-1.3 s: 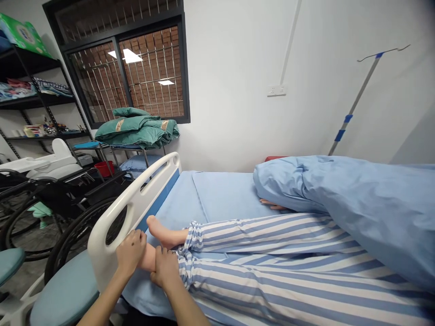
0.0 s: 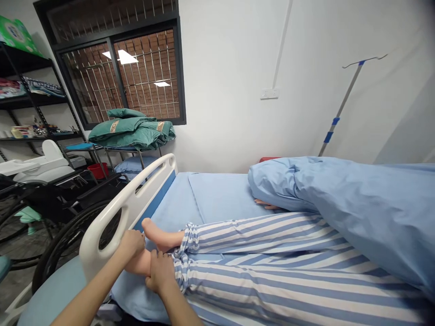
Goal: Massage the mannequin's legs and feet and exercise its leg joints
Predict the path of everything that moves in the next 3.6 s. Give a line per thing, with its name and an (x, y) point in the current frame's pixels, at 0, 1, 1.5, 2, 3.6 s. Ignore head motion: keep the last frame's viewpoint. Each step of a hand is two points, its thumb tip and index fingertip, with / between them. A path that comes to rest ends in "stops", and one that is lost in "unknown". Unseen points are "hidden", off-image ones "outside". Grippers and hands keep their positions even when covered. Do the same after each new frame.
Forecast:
mannequin in striped pajamas: (285, 261) (278, 260) (276, 260) (264, 254) (250, 256)
right hand: (149, 281)/(153, 256) (149, 282)/(152, 258) (148, 259)/(149, 248) (157, 247)/(161, 235) (159, 244)/(162, 235)

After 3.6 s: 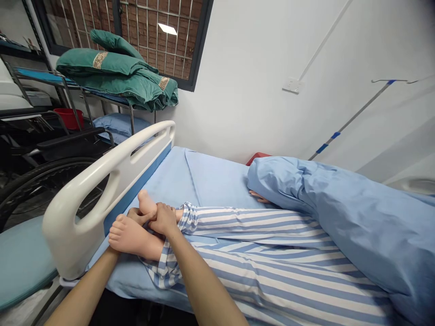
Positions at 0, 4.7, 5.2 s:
mannequin in striped pajamas: (265, 252) (280, 264) (295, 263)
right hand: (153, 220)/(157, 211) (145, 256)/(151, 233) (205, 236)/(204, 237)

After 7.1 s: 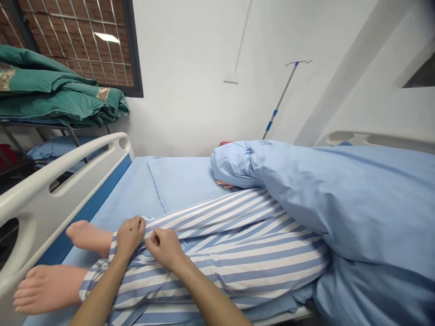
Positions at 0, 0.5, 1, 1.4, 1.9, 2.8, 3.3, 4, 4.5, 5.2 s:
mannequin in striped pajamas: (238, 241) (231, 241) (234, 244) (239, 241) (243, 240) (251, 235) (254, 236) (258, 237) (262, 237) (259, 239)
right hand: (150, 239)/(151, 244) (143, 209)/(145, 219) (149, 206)/(154, 212) (169, 196)/(168, 207) (181, 196)/(180, 207) (201, 191)/(202, 198) (214, 186)/(216, 194) (232, 182)/(229, 188) (241, 179)/(239, 186) (255, 180)/(249, 185)

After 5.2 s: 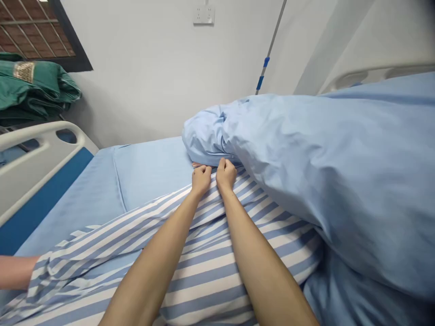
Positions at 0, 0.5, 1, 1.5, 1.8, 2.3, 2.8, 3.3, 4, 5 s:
mannequin in striped pajamas: (228, 237) (213, 239) (189, 247) (170, 249) (172, 250) (175, 251) (180, 249) (189, 245) (200, 245) (213, 245)
left hand: (209, 168)/(210, 177) (92, 204)/(92, 217) (77, 220)/(71, 234) (71, 213)/(78, 223) (82, 215)/(91, 222) (95, 212)/(95, 223) (107, 206)/(106, 218) (120, 201)/(123, 212) (147, 190)/(148, 204) (179, 180)/(179, 193)
right hand: (225, 158)/(219, 166) (221, 159)/(216, 166) (170, 169)/(171, 177) (78, 215)/(82, 228) (83, 209)/(86, 222) (94, 207)/(99, 219) (110, 204)/(114, 215) (127, 193)/(131, 206) (153, 183)/(157, 196) (185, 168)/(187, 182)

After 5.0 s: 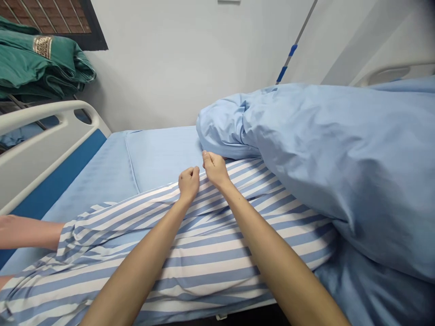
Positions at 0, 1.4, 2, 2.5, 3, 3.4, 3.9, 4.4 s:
mannequin in striped pajamas: (228, 226) (230, 229) (205, 228) (190, 231) (189, 232) (186, 231) (198, 229) (206, 228)
left hand: (196, 164)/(195, 176) (178, 163)/(177, 176) (93, 200)/(91, 214) (93, 202)/(102, 207) (99, 194)/(108, 203) (105, 187)/(107, 199) (125, 182)/(126, 192) (145, 176)/(146, 187)
right hand: (204, 152)/(204, 166) (234, 151)/(227, 160) (196, 161)/(194, 168) (87, 198)/(93, 209) (97, 189)/(102, 201) (111, 185)/(113, 198) (132, 177)/(134, 191) unknown

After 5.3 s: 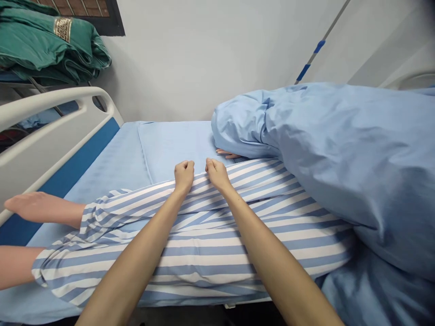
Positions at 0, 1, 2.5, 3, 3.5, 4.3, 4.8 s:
mannequin in striped pajamas: (238, 222) (235, 218) (221, 226) (217, 239) (225, 231) (232, 228) (230, 232)
left hand: (194, 164)/(194, 173) (228, 162)/(228, 171) (96, 242)/(110, 233) unknown
right hand: (207, 156)/(207, 170) (258, 151)/(248, 160) (99, 236)/(98, 251) (93, 237)/(92, 251) (77, 238)/(79, 253) (91, 236)/(94, 244) (100, 229)/(98, 237)

